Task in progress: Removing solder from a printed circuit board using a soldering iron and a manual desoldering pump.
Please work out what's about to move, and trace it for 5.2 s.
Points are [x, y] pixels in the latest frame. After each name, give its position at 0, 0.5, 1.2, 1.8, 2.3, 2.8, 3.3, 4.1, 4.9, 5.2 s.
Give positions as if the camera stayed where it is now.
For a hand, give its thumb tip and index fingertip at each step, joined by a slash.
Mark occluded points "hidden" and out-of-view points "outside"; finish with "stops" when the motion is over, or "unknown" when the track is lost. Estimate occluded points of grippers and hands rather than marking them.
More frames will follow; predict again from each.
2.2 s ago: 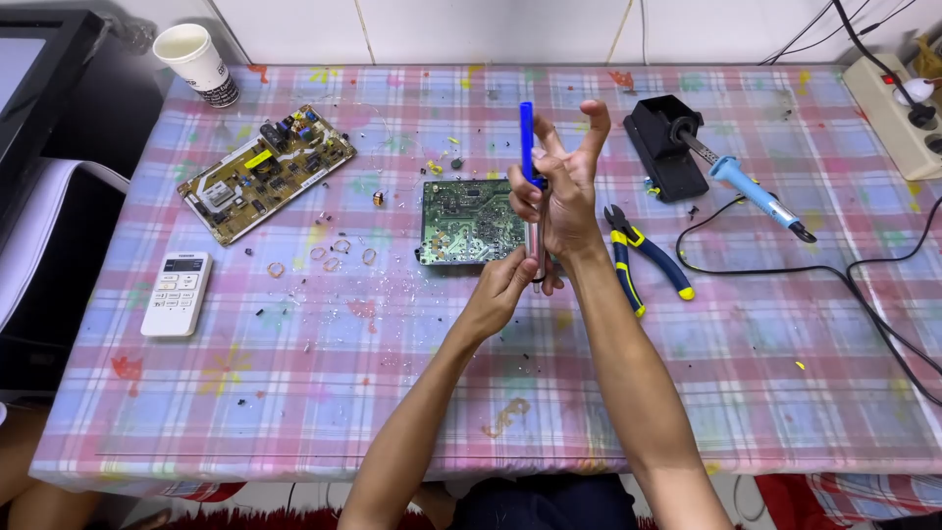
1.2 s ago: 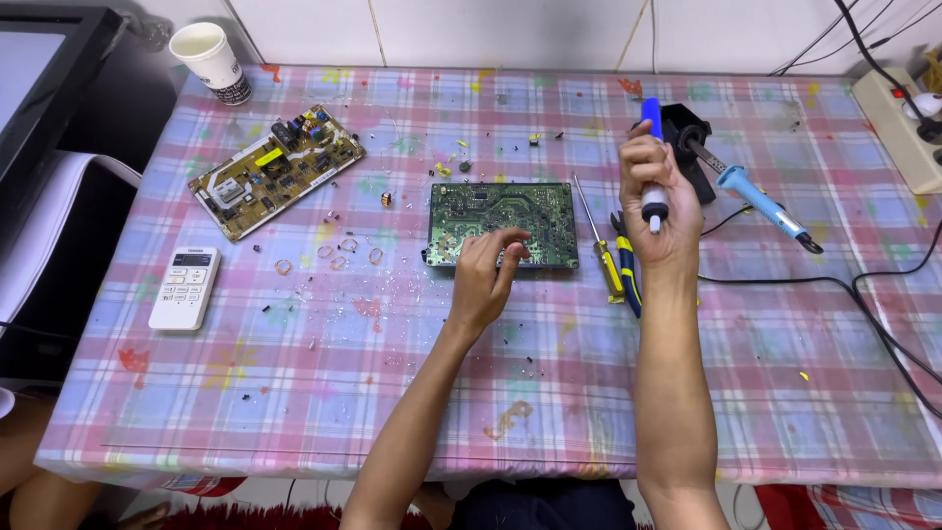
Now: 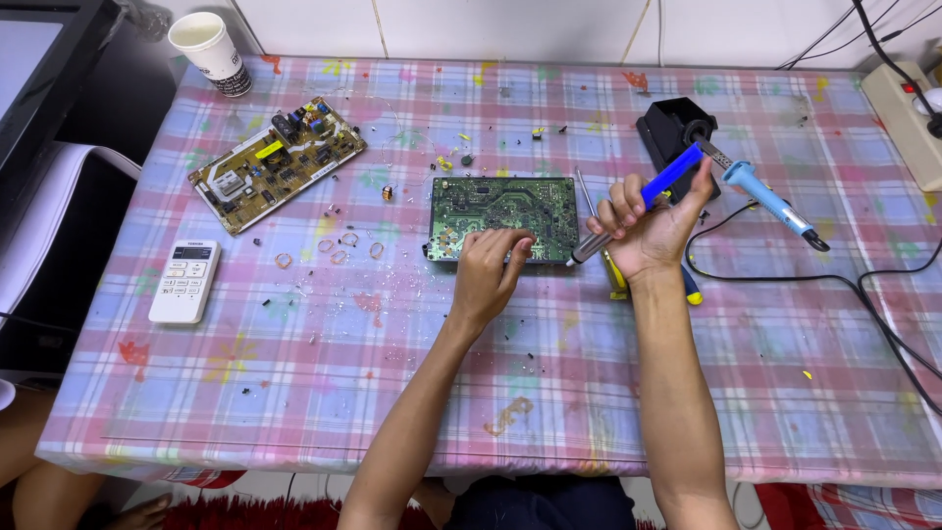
blue and silver desoldering pump: [636, 205] [617, 208] [499, 212] [442, 209] [493, 223] [505, 228] [461, 210] stops
light blue soldering iron: [745, 177] [745, 177] [745, 177] [745, 177] [752, 176] [700, 195] [649, 222] [625, 212] [579, 170] [590, 180]
left hand: [531, 240]/[535, 238] [531, 241]/[534, 238] [513, 232]/[498, 198] [464, 211]/[437, 193] [513, 234]/[498, 211] [521, 241]/[509, 217] [483, 216]/[464, 196] stops
right hand: [713, 166]/[646, 216] [647, 186]/[627, 169] [564, 239]/[561, 215] [689, 245]/[710, 242] [763, 181]/[772, 179] [726, 198]/[725, 197] [668, 209]/[670, 212] [635, 197]/[641, 200] [581, 152]/[587, 152] [593, 158]/[604, 166]

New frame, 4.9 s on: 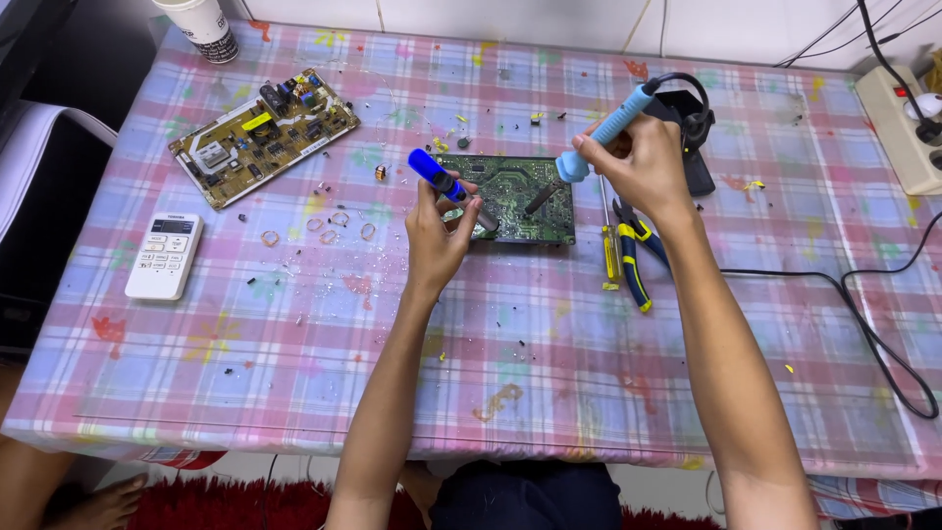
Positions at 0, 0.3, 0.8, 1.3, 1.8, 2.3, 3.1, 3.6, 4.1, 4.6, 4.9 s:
blue and silver desoldering pump: [458, 193] [460, 193] [456, 191] [467, 198] [475, 204] [478, 205] [482, 206] [478, 204] [461, 199] [446, 195] [440, 195]
light blue soldering iron: [583, 156] [593, 166] [638, 219] [640, 226] [641, 225] [649, 226] [623, 213] [608, 201] [591, 194] [578, 187] [574, 189]
left hand: [475, 201]/[457, 178] [478, 201]/[458, 179] [478, 198]/[456, 176] [485, 201]/[467, 185] [490, 203]/[478, 189] [493, 204]/[481, 191] [498, 207]/[486, 196] [493, 204]/[483, 194] [474, 197]/[464, 187] [462, 193]/[448, 184] [453, 192]/[439, 182]
right hand: [583, 138]/[589, 139] [594, 145]/[605, 154] [658, 207]/[656, 212] [660, 211]/[658, 219] [662, 212]/[661, 218] [669, 212]/[670, 217] [632, 193]/[640, 198] [606, 200]/[612, 184] [582, 186]/[590, 181] [564, 175]/[573, 173] [560, 179]/[570, 175]

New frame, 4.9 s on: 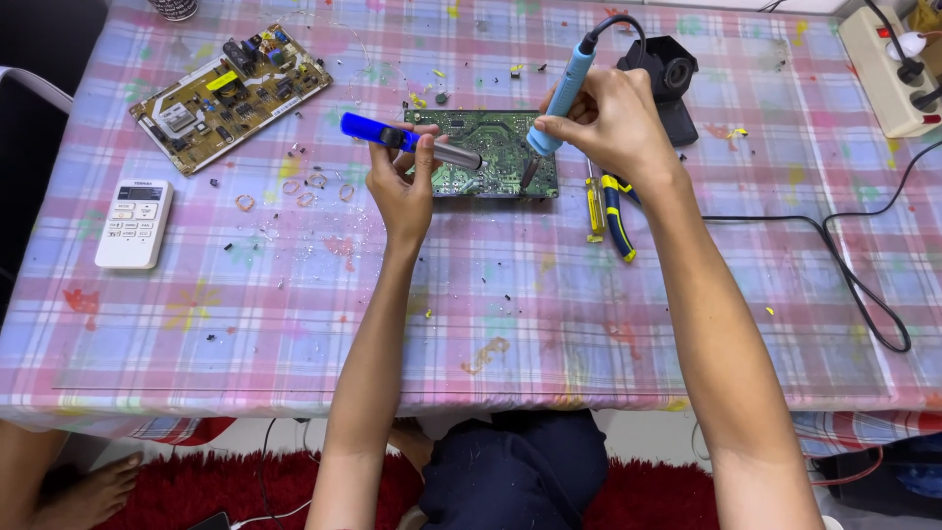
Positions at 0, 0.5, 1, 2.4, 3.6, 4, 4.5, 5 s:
blue and silver desoldering pump: [414, 143] [449, 153] [466, 159] [412, 138] [392, 131] [368, 132] [387, 131] [380, 129]
light blue soldering iron: [551, 128] [605, 134] [629, 166] [557, 102] [595, 121] [638, 161] [590, 173] [580, 175]
left hand: [428, 138]/[413, 129] [463, 152]/[451, 140] [479, 157]/[469, 146] [428, 136]/[415, 125] [409, 127]/[393, 114] [388, 127]/[374, 117] [401, 130]/[390, 121] [394, 124]/[379, 117]
right hand: [537, 122]/[547, 118] [610, 110]/[624, 129] [649, 149]/[649, 153] [546, 83]/[568, 93] [589, 97]/[612, 118] [658, 144]/[659, 151] [607, 158]/[604, 164] [596, 161]/[594, 164]

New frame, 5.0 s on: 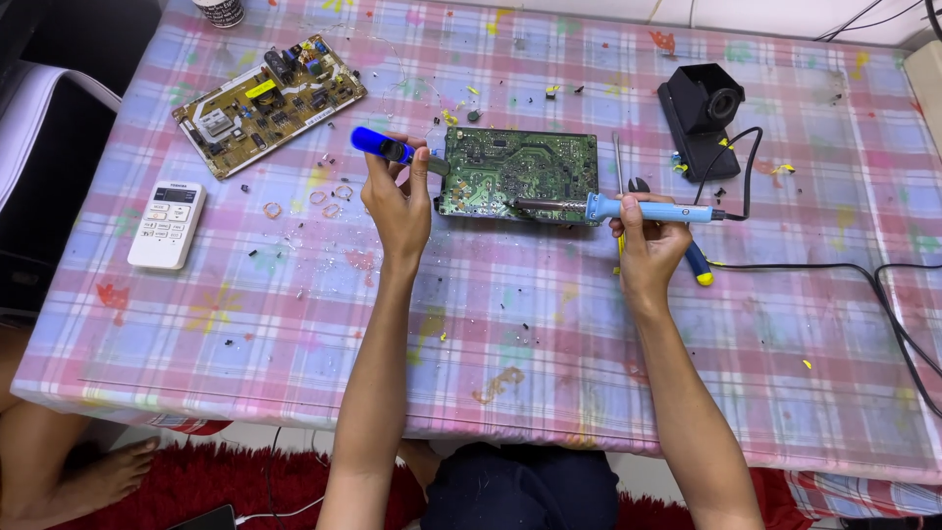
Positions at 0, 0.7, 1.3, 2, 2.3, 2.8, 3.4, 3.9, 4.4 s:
blue and silver desoldering pump: [406, 153] [412, 154] [419, 156] [432, 161] [432, 161] [430, 160] stops
light blue soldering iron: [609, 209] [605, 203] [581, 166] [567, 152] [561, 145] [572, 151] [604, 225] stops
left hand: [421, 149]/[406, 141] [428, 149]/[415, 143] [436, 153]/[425, 146] [449, 158]/[436, 152] [447, 158]/[436, 150] [445, 156]/[430, 150] stops
right hand: [627, 195]/[625, 198] [622, 190]/[622, 196] [588, 145]/[595, 150] [571, 144]/[573, 131] [550, 136]/[557, 137] [567, 136]/[577, 137] [613, 223]/[613, 216] [622, 215]/[620, 209] [621, 215]/[621, 209]

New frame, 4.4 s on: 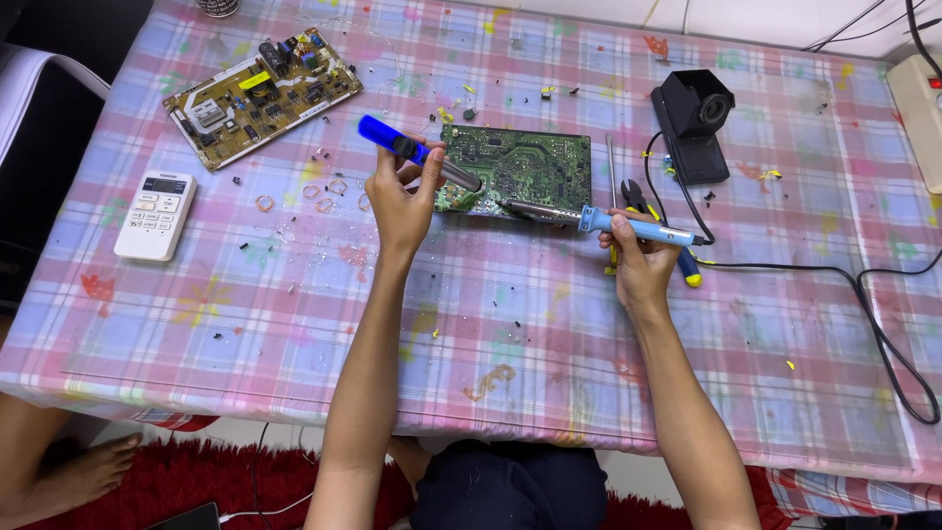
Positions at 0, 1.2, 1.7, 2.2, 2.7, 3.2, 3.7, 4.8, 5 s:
blue and silver desoldering pump: [421, 153] [434, 159] [422, 163] [421, 165] [428, 165] [432, 166] stops
left hand: [437, 150]/[423, 143] [451, 157]/[439, 145] [438, 161]/[425, 151] [434, 165]/[421, 152] [438, 168]/[429, 152] [443, 171]/[432, 156] stops

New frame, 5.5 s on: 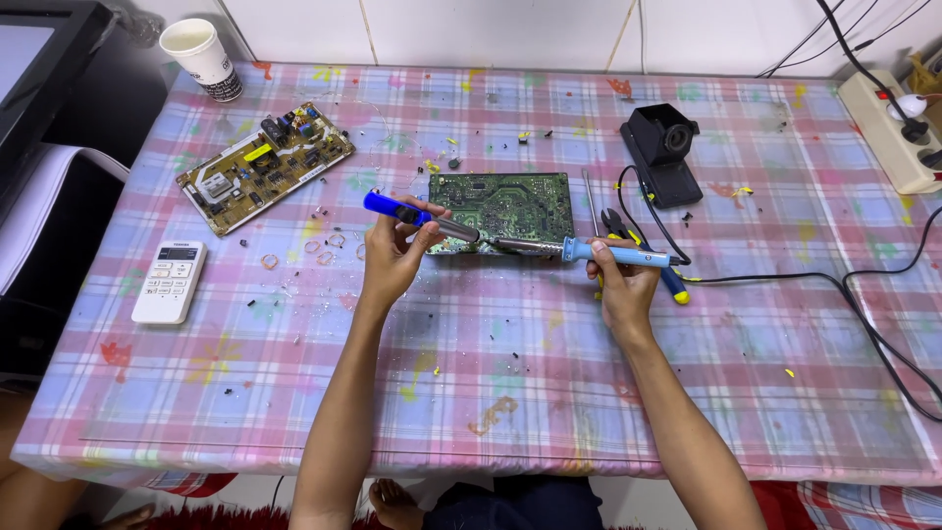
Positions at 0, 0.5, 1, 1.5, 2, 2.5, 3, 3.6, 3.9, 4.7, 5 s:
blue and silver desoldering pump: [422, 219] [429, 223] [462, 203] [366, 215] [352, 218] [372, 243] [377, 251] [376, 249] [381, 227] [366, 254] [364, 247]
light blue soldering iron: [583, 250] [601, 245] [612, 242] [585, 250] [582, 250] [585, 250] [586, 251] stops
left hand: [435, 223]/[425, 210] [442, 226]/[432, 212] [482, 213]/[477, 203] [382, 210]/[366, 204] [360, 209]/[353, 205] [294, 235]/[361, 253] [330, 228]/[384, 238] [352, 223]/[358, 224] [381, 217]/[399, 212] [347, 233]/[337, 240] [349, 223]/[357, 223]
right hand: [593, 240]/[592, 239] [616, 238]/[617, 237] [628, 233]/[630, 234] [597, 240]/[598, 241] [596, 240]/[596, 241] [599, 241]/[599, 242] [600, 241]/[601, 242] [602, 241]/[604, 242] stops

